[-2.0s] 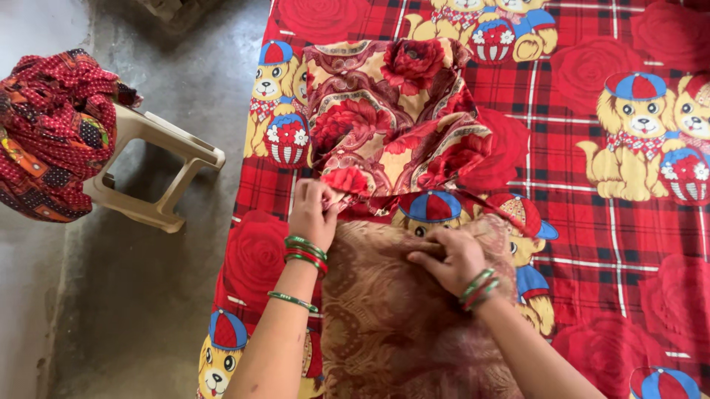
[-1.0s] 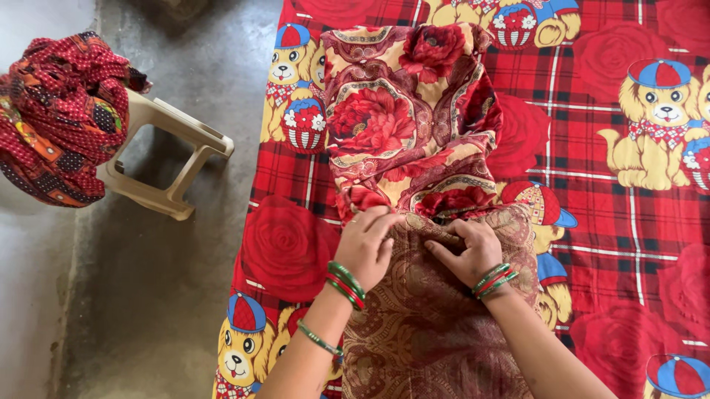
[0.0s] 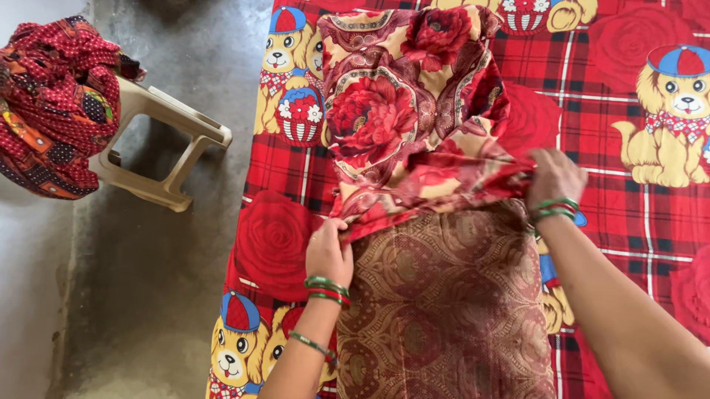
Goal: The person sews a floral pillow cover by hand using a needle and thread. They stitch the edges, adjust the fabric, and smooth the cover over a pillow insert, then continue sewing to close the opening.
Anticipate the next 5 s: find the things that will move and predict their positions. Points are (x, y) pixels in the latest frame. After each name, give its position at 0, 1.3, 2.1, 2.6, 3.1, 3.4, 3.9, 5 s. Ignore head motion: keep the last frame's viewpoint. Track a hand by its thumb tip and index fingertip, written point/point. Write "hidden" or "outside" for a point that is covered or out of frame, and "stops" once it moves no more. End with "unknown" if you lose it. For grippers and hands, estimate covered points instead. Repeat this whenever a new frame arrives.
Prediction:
red and cream floral pillow cover: (416, 120) (418, 115) (428, 129) (425, 138) (431, 137) (425, 139) (419, 137) (567, 218)
brown patterned pillow insert: (444, 305) (444, 305) (444, 305) (456, 335) (462, 354) (455, 355) (449, 347) hidden
left hand: (346, 242)/(344, 227) (321, 231)/(324, 221) (376, 245)/(375, 242) (438, 285)/(421, 242) (482, 294)/(478, 241) (501, 287)/(495, 233) (503, 281)/(509, 236) (652, 360)/(661, 259)
right hand: (523, 166)/(518, 157) (532, 217)/(523, 209) (554, 249)/(561, 244) (528, 241)/(530, 227) (504, 270)/(550, 213) (496, 271)/(537, 230) (502, 266)/(533, 231) (664, 330)/(701, 302)

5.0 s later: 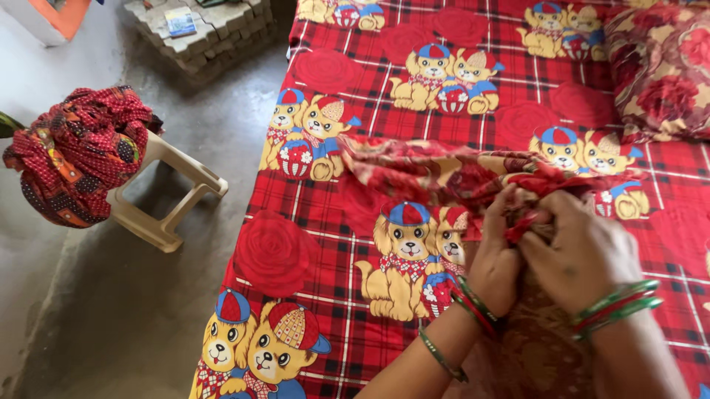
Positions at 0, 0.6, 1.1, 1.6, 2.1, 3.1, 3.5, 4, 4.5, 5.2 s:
red and cream floral pillow cover: (466, 177) (421, 195) (419, 185) (419, 190) (420, 192) (413, 225) (412, 218) (417, 215) (405, 222) (422, 259)
brown patterned pillow insert: (532, 327) (443, 329) (437, 315) (436, 319) (425, 316) (417, 342) (432, 330) (442, 345) (436, 357) (449, 375)
left hand: (509, 246)/(508, 192) (407, 263)/(389, 230) (404, 250)/(392, 221) (416, 263)/(417, 251) (381, 272)/(377, 258) (325, 307)/(318, 294) (321, 309)/(315, 297) (353, 305)/(359, 294) (369, 323)/(363, 303) (390, 356)/(381, 349)
right hand: (521, 239)/(538, 224) (417, 261)/(416, 243) (423, 240)/(423, 220) (410, 236)/(415, 218) (435, 237)/(451, 220) (448, 313)/(453, 291) (344, 337)/(361, 284) (420, 290)/(437, 272) (404, 300)/(410, 272) (481, 343)/(489, 323)

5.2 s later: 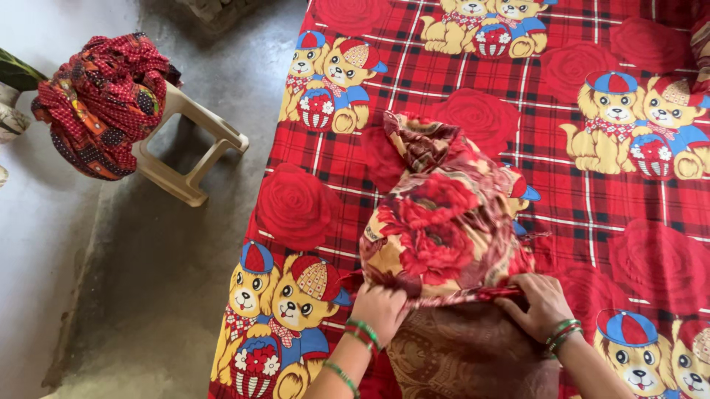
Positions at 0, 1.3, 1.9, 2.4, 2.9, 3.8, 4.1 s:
red and cream floral pillow cover: (442, 216) (426, 193) (437, 209) (436, 204) (444, 219) (524, 204) (557, 168)
brown patterned pillow insert: (466, 327) (536, 275) (540, 274) (543, 280) (550, 289) (583, 321) (661, 329)
left hand: (406, 309)/(398, 303) (415, 265)/(405, 245) (469, 312)/(468, 313) (507, 275)/(487, 249) (518, 310)/(511, 308) (541, 245)/(485, 209) (485, 247)/(487, 236)
right hand: (499, 300)/(509, 281) (471, 277)/(471, 247) (480, 298)/(498, 251) (542, 228)/(534, 224) (556, 191)/(551, 188) (591, 236)/(615, 223) (533, 284)/(566, 255)

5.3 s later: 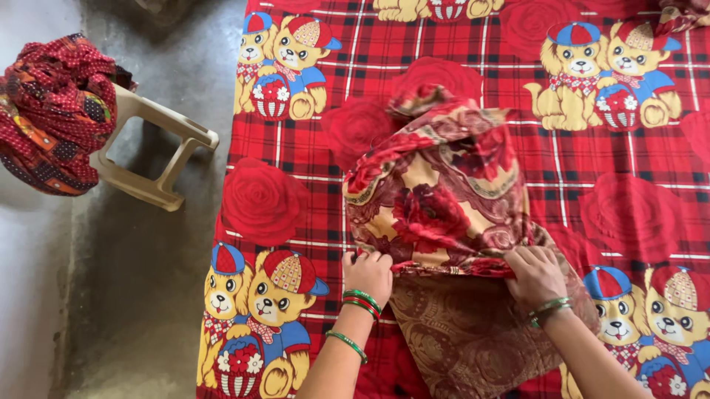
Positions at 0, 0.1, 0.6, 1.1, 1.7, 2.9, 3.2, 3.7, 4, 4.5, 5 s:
red and cream floral pillow cover: (438, 188) (439, 189) (430, 177) (413, 178) (409, 180) (460, 140) (416, 134) (402, 166) (402, 165) (407, 168) (404, 182)
brown patterned pillow insert: (472, 294) (475, 290) (470, 280) (455, 267) (459, 263) (518, 280) (498, 258) (467, 256) (470, 252) (470, 257) (469, 270)
left hand: (384, 272)/(383, 270) (381, 287)/(381, 283) (372, 200)/(347, 198) (325, 210)/(323, 212) (313, 196)/(317, 206) (442, 221)/(423, 211) (380, 226)/(385, 219) (386, 261)/(388, 239) (388, 246)/(387, 241) (395, 259)/(394, 258) (407, 283)/(403, 267)
right hand: (505, 264)/(500, 249) (497, 267)/(496, 252) (446, 250)/(454, 225) (489, 174)/(495, 169) (494, 167)/(498, 176) (492, 179)/(525, 179) (400, 256)/(400, 232) (442, 253)/(439, 226) (425, 247)/(424, 227) (419, 249)/(425, 243) (445, 278)/(453, 267)

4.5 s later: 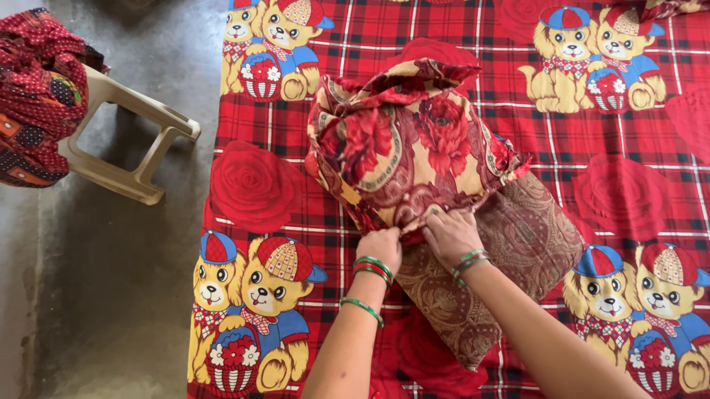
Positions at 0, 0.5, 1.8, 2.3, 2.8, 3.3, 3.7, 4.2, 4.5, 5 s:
red and cream floral pillow cover: (410, 150) (407, 164) (400, 131) (389, 148) (397, 170) (399, 178) (397, 172) (394, 177) (403, 179) (398, 183)
brown patterned pillow insert: (475, 238) (474, 252) (446, 237) (441, 239) (443, 263) (438, 284) (429, 276) (432, 281) (436, 285) (431, 287)
left hand: (398, 243)/(396, 242) (411, 266)/(406, 250) (376, 208)/(364, 191) (391, 244)/(386, 243) (400, 283)/(396, 284) (404, 264)/(396, 260) (437, 277)/(433, 238) (429, 275)/(434, 267) (422, 277)/(426, 269) (460, 263)/(442, 204)
right hand: (424, 231)/(429, 226) (449, 260)/(457, 249) (434, 231)/(457, 204) (408, 241)/(423, 203) (432, 250)/(438, 211) (452, 278)/(459, 271) (452, 275)/(445, 255) (496, 232)/(488, 218) (501, 252)/(499, 237) (484, 232)/(491, 219)

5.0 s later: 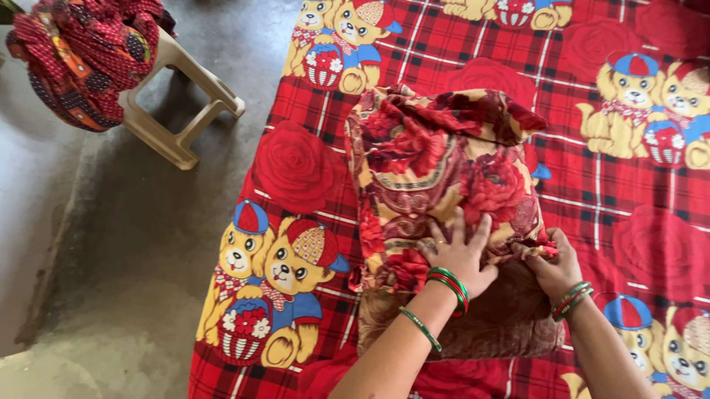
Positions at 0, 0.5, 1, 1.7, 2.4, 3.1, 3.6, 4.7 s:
red and cream floral pillow cover: (444, 186) (505, 108) (417, 151) (405, 170) (417, 176) (420, 172) (408, 113) (404, 188)
brown patterned pillow insert: (460, 294) (567, 286) (442, 265) (440, 285) (436, 300) (448, 299) (608, 215) (537, 216)
left hand: (498, 273)/(488, 212) (479, 214)/(463, 173) (351, 259)/(352, 240) (343, 292)/(350, 280) (388, 279)/(382, 260) (405, 280)/(356, 246) (431, 203)/(398, 177) (401, 229)/(413, 210)
right hand: (523, 250)/(532, 238) (489, 229)/(514, 216) (415, 264)/(438, 223) (432, 261)/(440, 247) (484, 282)/(485, 259) (486, 247)/(502, 228) (497, 209)/(519, 171) (490, 274)/(495, 266)

